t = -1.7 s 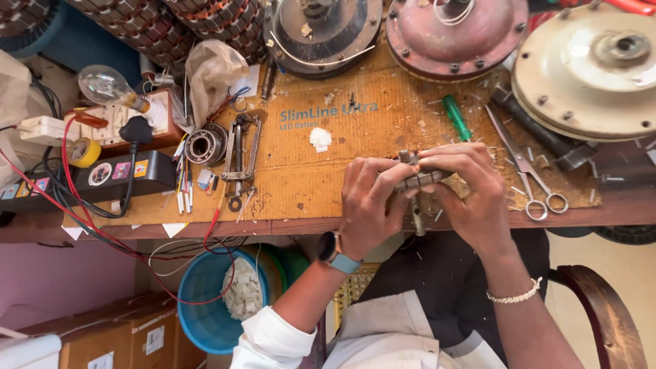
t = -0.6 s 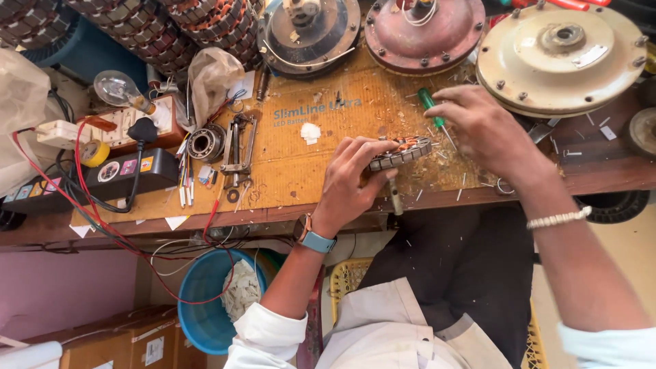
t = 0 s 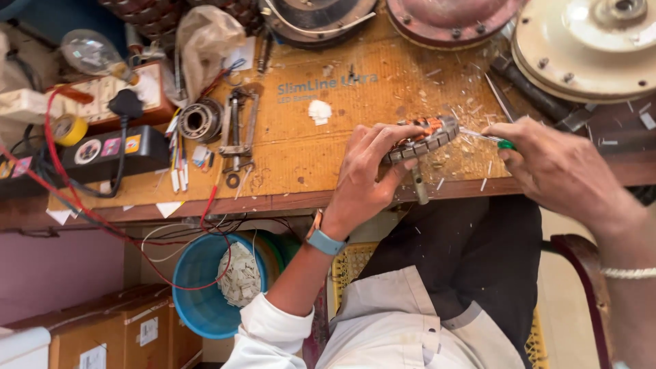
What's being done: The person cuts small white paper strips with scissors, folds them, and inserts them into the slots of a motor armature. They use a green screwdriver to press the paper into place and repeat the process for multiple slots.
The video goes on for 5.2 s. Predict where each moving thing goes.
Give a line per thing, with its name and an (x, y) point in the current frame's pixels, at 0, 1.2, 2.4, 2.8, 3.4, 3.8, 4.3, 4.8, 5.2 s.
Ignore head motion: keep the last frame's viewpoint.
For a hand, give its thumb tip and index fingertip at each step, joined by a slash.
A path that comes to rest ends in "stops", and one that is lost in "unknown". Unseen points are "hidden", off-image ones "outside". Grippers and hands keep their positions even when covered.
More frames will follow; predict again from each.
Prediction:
motor armature with copper windings: (418, 139) (426, 127) (424, 121) (419, 129) (419, 127) (415, 128) (420, 133) (413, 127) (410, 126)
green screwdriver: (498, 141) (435, 185) hidden hidden hidden (407, 196) (416, 206) (440, 192) (434, 186)
left hand: (412, 162)/(417, 129) (429, 157)/(423, 117) (429, 157)/(418, 123) (422, 162)/(411, 131) (426, 169)/(409, 131) (421, 165)/(411, 135) (428, 167)/(418, 138) (423, 163)/(416, 126) (421, 160)/(421, 122)
right hand: (504, 157)/(497, 130) (427, 187)/(430, 160) (409, 188)/(416, 169) (409, 191)/(414, 170) (405, 203)/(411, 180) (404, 201)/(412, 173) (410, 208)/(411, 184) (430, 194)/(430, 166) (432, 188)/(427, 168)

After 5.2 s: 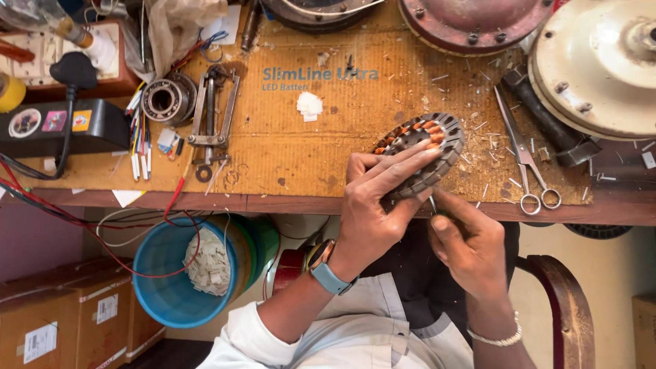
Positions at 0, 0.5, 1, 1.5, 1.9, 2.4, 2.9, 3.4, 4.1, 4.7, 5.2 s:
motor armature with copper windings: (418, 154) (416, 154) (412, 149) (422, 158) (432, 155) (430, 150) (437, 153) (435, 155) (437, 154) (436, 152) (446, 150)
green screwdriver: (436, 213) (439, 210) (436, 221) (443, 247) (531, 141) (505, 135) (492, 152) (584, 207) (537, 193) (520, 185) (534, 203)
left hand: (427, 192)/(433, 152) (428, 192)/(437, 149) (428, 188)/(434, 145) (416, 193)/(439, 155) (417, 186)/(425, 146) (427, 170)/(426, 155) (426, 175)/(435, 146) (431, 181)/(440, 147) (434, 178)/(439, 147) (435, 176)/(443, 145) (450, 170)/(458, 141)
right hand: (435, 217)/(429, 191) (444, 208)/(435, 188) (449, 208)/(435, 188) (455, 232)/(443, 210) (524, 144)/(530, 120) (490, 127)/(497, 112) (494, 174)/(510, 134) (609, 213)/(634, 185) (544, 203)/(594, 188) (528, 190)/(544, 174) (529, 207)/(532, 182)

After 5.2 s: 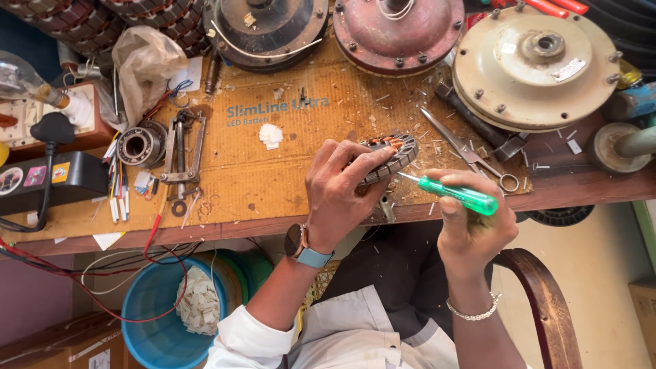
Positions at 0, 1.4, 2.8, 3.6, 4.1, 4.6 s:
motor armature with copper windings: (383, 158) (397, 155) (400, 155) (401, 155) (397, 147) (390, 157)
green screwdriver: (451, 191) (487, 180) (467, 192) (482, 191) (449, 212) (509, 159)
left hand: (391, 176)/(390, 149) (390, 175)/(403, 143) (400, 175)/(415, 146) (388, 175)/(415, 142) (385, 168)/(414, 142) (393, 189)/(390, 120)
right hand: (445, 193)/(450, 175) (461, 181)/(486, 166) (441, 191)/(461, 182) (456, 182)/(475, 170) (424, 195)/(445, 189) (482, 161)/(499, 147)

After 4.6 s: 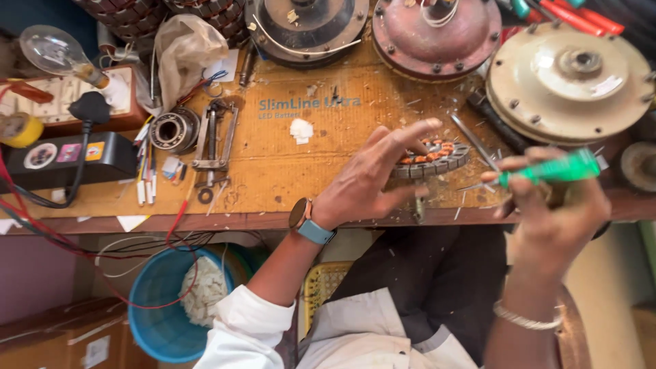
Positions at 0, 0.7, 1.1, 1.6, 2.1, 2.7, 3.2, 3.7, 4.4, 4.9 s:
motor armature with copper windings: (425, 159) (437, 159) (447, 153) (428, 163) stops
green screwdriver: (538, 172) (425, 120) stops
steel scissors: (487, 159) (487, 159) (487, 159) (488, 168) (499, 175) (499, 216) (483, 280) (433, 312) (432, 317) (459, 304)
small white paper strip: hidden hidden hidden hidden (314, 176) (315, 247) (431, 258) (441, 260) (432, 259) (445, 266)
left hand: (420, 192)/(430, 122) (414, 180)/(425, 150) (420, 182)/(442, 146) (371, 164)/(358, 128) (325, 207)/(313, 179) (313, 241)/(312, 241) (424, 257)/(427, 246) (436, 255)/(436, 253) (429, 256)/(427, 256) (441, 269)/(443, 254)
right hand: (514, 171)/(531, 159) (450, 180)/(440, 137) (461, 182)/(447, 135) (511, 191)/(522, 174) (531, 224)/(543, 216) (522, 258)/(535, 227) (446, 320)/(439, 282) outside/(414, 328) outside/(419, 360) (436, 350)/(428, 324)

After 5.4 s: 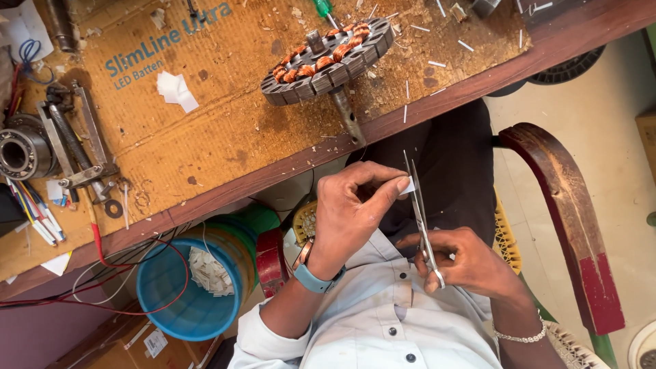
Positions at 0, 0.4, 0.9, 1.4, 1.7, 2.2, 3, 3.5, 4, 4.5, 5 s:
steel scissors: (420, 220) (419, 219) (440, 198) (481, 26) (462, 22) (448, 24) stops
small white paper strip: (407, 186) (404, 186) (409, 185) (403, 200) (397, 203) (400, 198) (386, 197) (383, 202) (387, 206) (362, 202) (368, 193)
left hand: (403, 181)/(403, 176) (401, 182)/(401, 178) (400, 180)/(403, 173) (398, 199)/(393, 196) (391, 205)/(387, 201) (397, 198)/(393, 194) (379, 199)/(375, 194) (378, 205)/(377, 200) (385, 205)/(382, 199) (359, 208)/(355, 200) (368, 193)/(358, 196)
right hand: (420, 289)/(403, 248) (418, 286)/(405, 250) (421, 251)/(414, 232) (505, 89)/(544, 47) (492, 71)/(485, 30) (628, 82)/(566, 95) (390, 206)/(390, 185) (388, 202)/(397, 198) (394, 209)/(402, 202) (363, 205)/(374, 193) (371, 189)/(377, 182)

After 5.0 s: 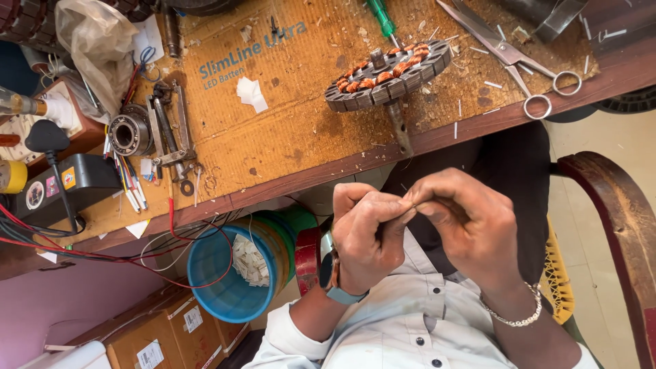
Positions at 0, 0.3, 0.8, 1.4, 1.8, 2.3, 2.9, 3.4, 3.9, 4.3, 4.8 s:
motor armature with copper windings: (387, 77) (387, 77) (387, 77) (387, 77) (387, 77) (387, 77) (387, 77) (387, 77) (387, 77) (403, 71) (385, 62)
small white paper strip: (413, 206) (418, 204) (412, 192) (387, 208) (388, 210) (386, 201) (391, 214) (411, 227) (433, 199) (486, 130) (407, 82)
left hand: (413, 206)/(403, 207) (428, 201)/(419, 190) (408, 192)/(405, 187) (386, 211)/(389, 200) (383, 213)/(381, 202) (378, 203)/(379, 196) (390, 227)/(387, 208) (412, 235)/(407, 214) (425, 228)/(415, 191) (392, 93)/(402, 47) (389, 82)/(376, 31)
right hand: (416, 203)/(423, 197) (435, 205)/(430, 201) (417, 191)/(422, 182) (395, 215)/(399, 208) (392, 218)/(398, 205) (392, 198)/(397, 191) (403, 214)/(406, 207) (421, 221)/(421, 218) (445, 196)/(440, 193) (490, 127)/(498, 120) (416, 74)/(422, 73)

